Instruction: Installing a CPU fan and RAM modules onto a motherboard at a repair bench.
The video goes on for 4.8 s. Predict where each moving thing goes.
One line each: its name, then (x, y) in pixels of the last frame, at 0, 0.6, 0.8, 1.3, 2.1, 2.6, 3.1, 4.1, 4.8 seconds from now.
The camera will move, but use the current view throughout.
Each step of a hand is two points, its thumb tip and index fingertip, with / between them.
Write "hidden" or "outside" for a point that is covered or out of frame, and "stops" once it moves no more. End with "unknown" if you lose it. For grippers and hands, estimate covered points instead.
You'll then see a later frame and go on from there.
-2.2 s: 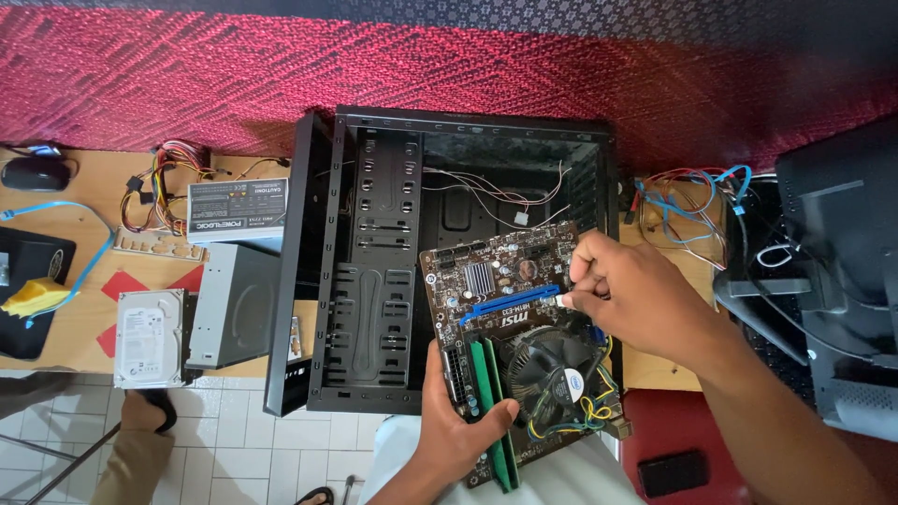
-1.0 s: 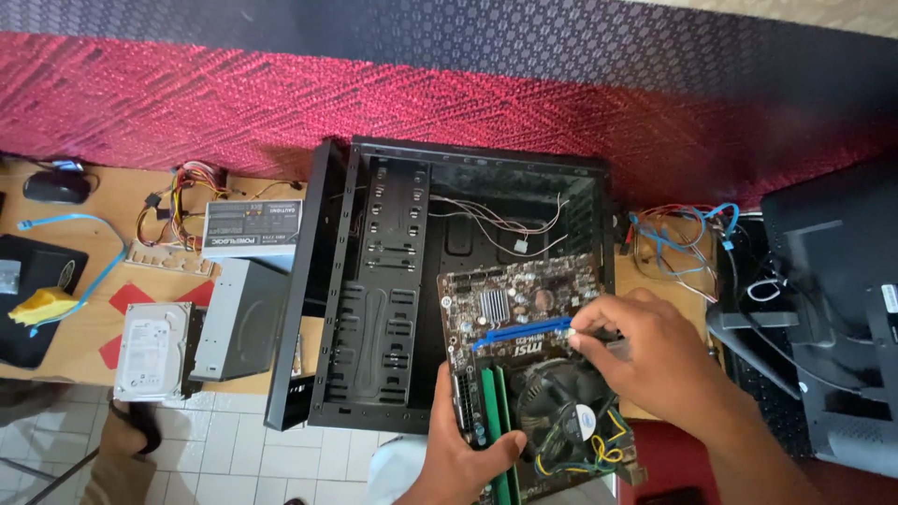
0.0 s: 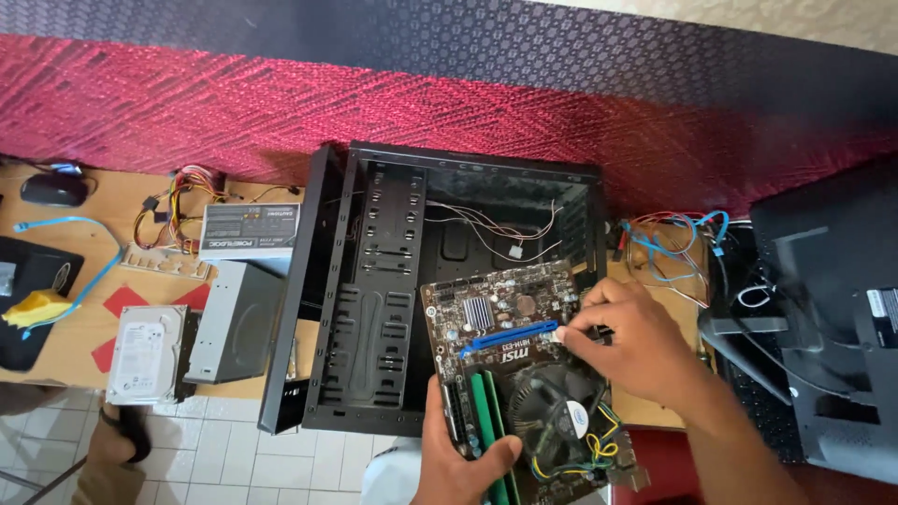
MSI motherboard with CPU fan and RAM: (528, 386) (530, 369) (530, 368) (519, 362) (500, 340) (547, 342) (565, 327) (537, 313) (534, 307)
left hand: (512, 423)/(433, 378) (516, 419)/(430, 373) (513, 417)/(432, 371) (501, 404)/(424, 354) (450, 340)/(427, 306) (506, 330)/(508, 302) (550, 377)/(518, 281) (521, 425)/(549, 286) (499, 331)/(462, 286)
right hand: (563, 333)/(572, 341) (584, 335)/(574, 322) (582, 326)/(571, 324) (557, 314)/(573, 323) (573, 387)/(574, 358) (606, 388)/(606, 353) (608, 372)/(599, 334) (565, 359)/(558, 327) (589, 341)/(585, 311)

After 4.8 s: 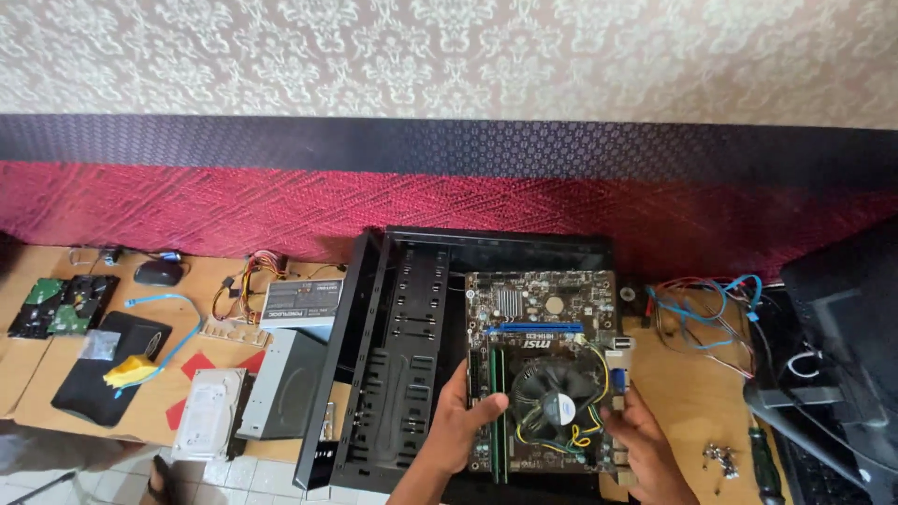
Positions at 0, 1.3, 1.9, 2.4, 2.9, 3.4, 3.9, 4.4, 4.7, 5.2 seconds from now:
MSI motherboard with CPU fan and RAM: (546, 370) (561, 380) (566, 364) (553, 378) (557, 382) (556, 379) (565, 382) (594, 410) (596, 415) (562, 390)
left hand: (504, 390)/(477, 350) (519, 376)/(514, 347) (518, 477)/(548, 346) (513, 489)/(549, 376) (518, 483)/(537, 363) (524, 395)/(480, 354) (515, 383)/(502, 350) (556, 420)/(558, 366) (554, 416)/(552, 403) (502, 394)/(494, 359)
right hand: (606, 407)/(604, 376) (619, 421)/(616, 385) (618, 409)/(619, 384) (609, 413)/(614, 386) (603, 413)/(624, 407) (602, 417)/(594, 386) (612, 436)/(612, 402) (633, 489)/(624, 463) (639, 500)/(632, 479) (598, 459)/(597, 432)

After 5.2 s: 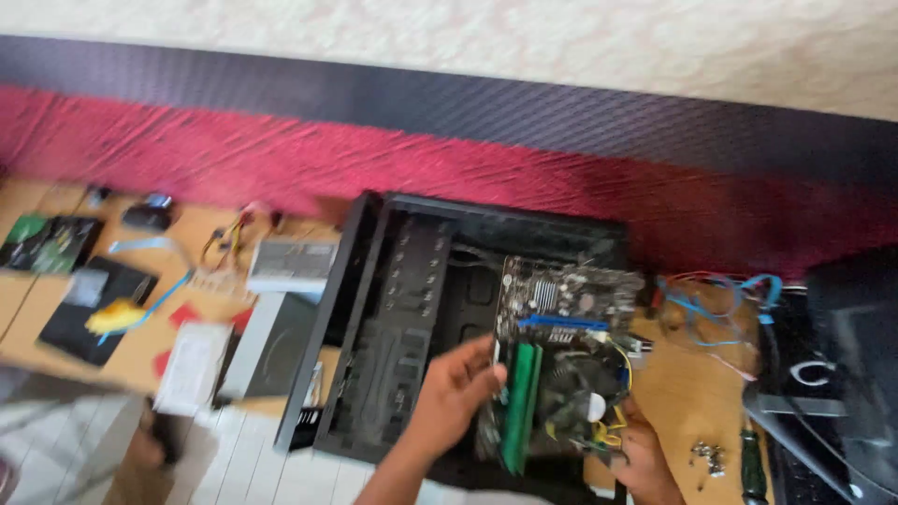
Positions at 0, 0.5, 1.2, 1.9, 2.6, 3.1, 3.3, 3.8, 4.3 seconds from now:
MSI motherboard with CPU fan and RAM: (561, 365) (552, 342) (544, 339) (548, 348) (534, 350) (541, 339) (548, 342) stops
left hand: (501, 367)/(495, 329) (515, 444)/(511, 315) (491, 435)/(550, 336) (500, 379)/(470, 281) (501, 369)/(477, 324) (510, 380)/(483, 314) (511, 390)/(485, 313) (517, 385)/(486, 310) (517, 418)/(480, 320)
right hand: (587, 433)/(589, 406) (594, 386)/(593, 356) (590, 388)/(604, 371) (591, 398)/(601, 370) (574, 409)/(574, 374) (592, 403)/(590, 355) (581, 405)/(582, 361) (580, 402)/(584, 364) (578, 424)/(585, 398)

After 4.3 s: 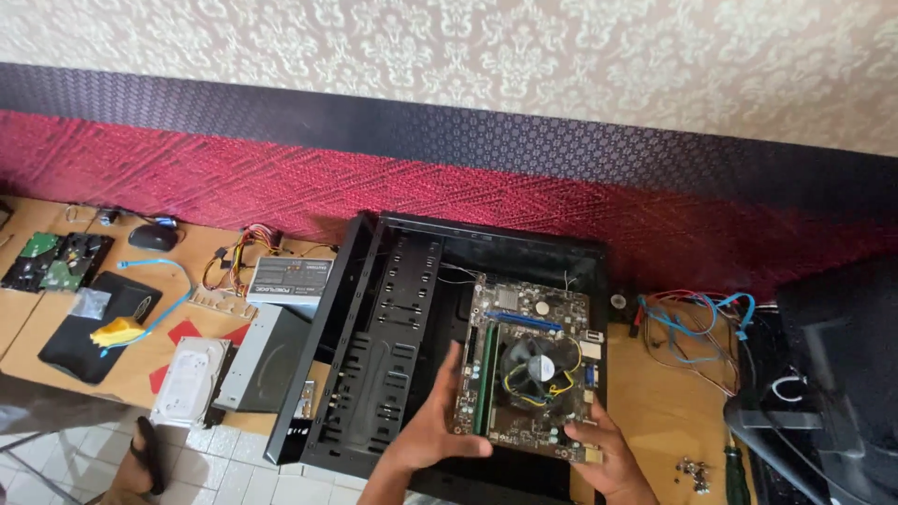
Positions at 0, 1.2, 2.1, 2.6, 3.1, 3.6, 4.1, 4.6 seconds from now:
MSI motherboard with CPU fan and RAM: (526, 362) (522, 366) (518, 363) (499, 382) (505, 385) (510, 385) (506, 387) (526, 379)
left hand: (490, 436)/(460, 344) (473, 453)/(508, 339) (482, 399)/(450, 358) (454, 384)/(455, 354) (482, 405)/(449, 359) (490, 419)/(445, 363) (487, 404)/(477, 357) (487, 368)/(455, 334)
right hand: (561, 451)/(566, 423) (557, 417)/(570, 383) (555, 428)/(574, 392) (564, 417)/(567, 400) (573, 380)/(581, 359) (553, 366)/(552, 366) (564, 362)/(569, 354) (566, 457)/(560, 395)

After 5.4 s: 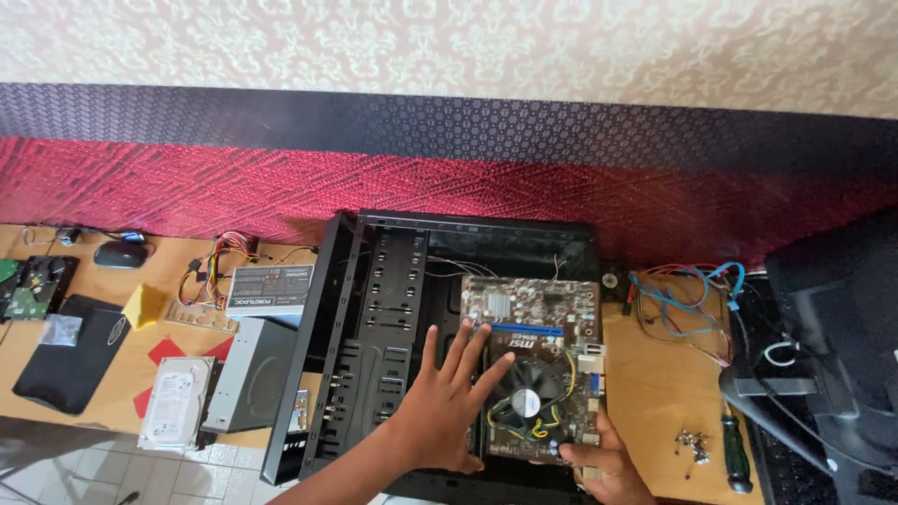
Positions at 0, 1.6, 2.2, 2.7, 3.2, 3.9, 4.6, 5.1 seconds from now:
MSI motherboard with CPU fan and RAM: (530, 368) (595, 389) (584, 371) (595, 383) (555, 376) (541, 369) (517, 341) (516, 336)
left hand: (487, 472)/(514, 355) (526, 360)/(514, 287) (512, 324)/(498, 239) (519, 384)/(511, 300) (509, 417)/(486, 353) (485, 376)/(465, 363) (478, 367)/(461, 320) (479, 361)/(477, 326)

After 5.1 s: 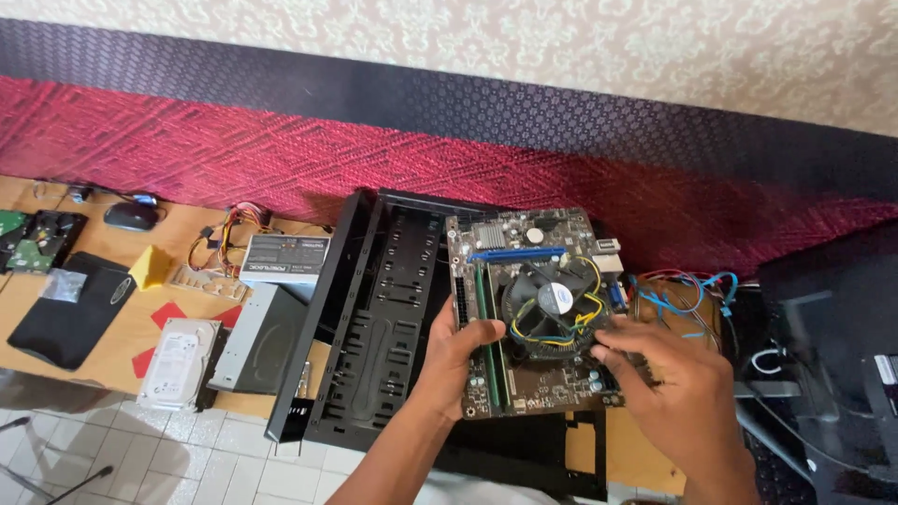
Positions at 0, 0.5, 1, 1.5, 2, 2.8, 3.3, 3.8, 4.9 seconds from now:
MSI motherboard with CPU fan and RAM: (533, 309) (541, 305) (566, 329) (567, 340) (563, 338) (556, 359) (549, 363) (524, 375) (523, 371)
left hand: (498, 328)/(494, 300) (504, 356)/(494, 284) (524, 382)/(502, 304) (528, 387)/(511, 308) (530, 394)/(493, 322) (531, 384)/(511, 340) (529, 380)/(510, 348) (506, 375)/(455, 346) (504, 368)/(451, 333)
right hand: (602, 353)/(600, 337) (633, 375)/(645, 329) (571, 406)/(625, 333) (583, 419)/(631, 359) (577, 421)/(622, 356) (578, 436)/(625, 347) (569, 431)/(604, 361) (558, 399)/(588, 361) (575, 392)/(575, 362)

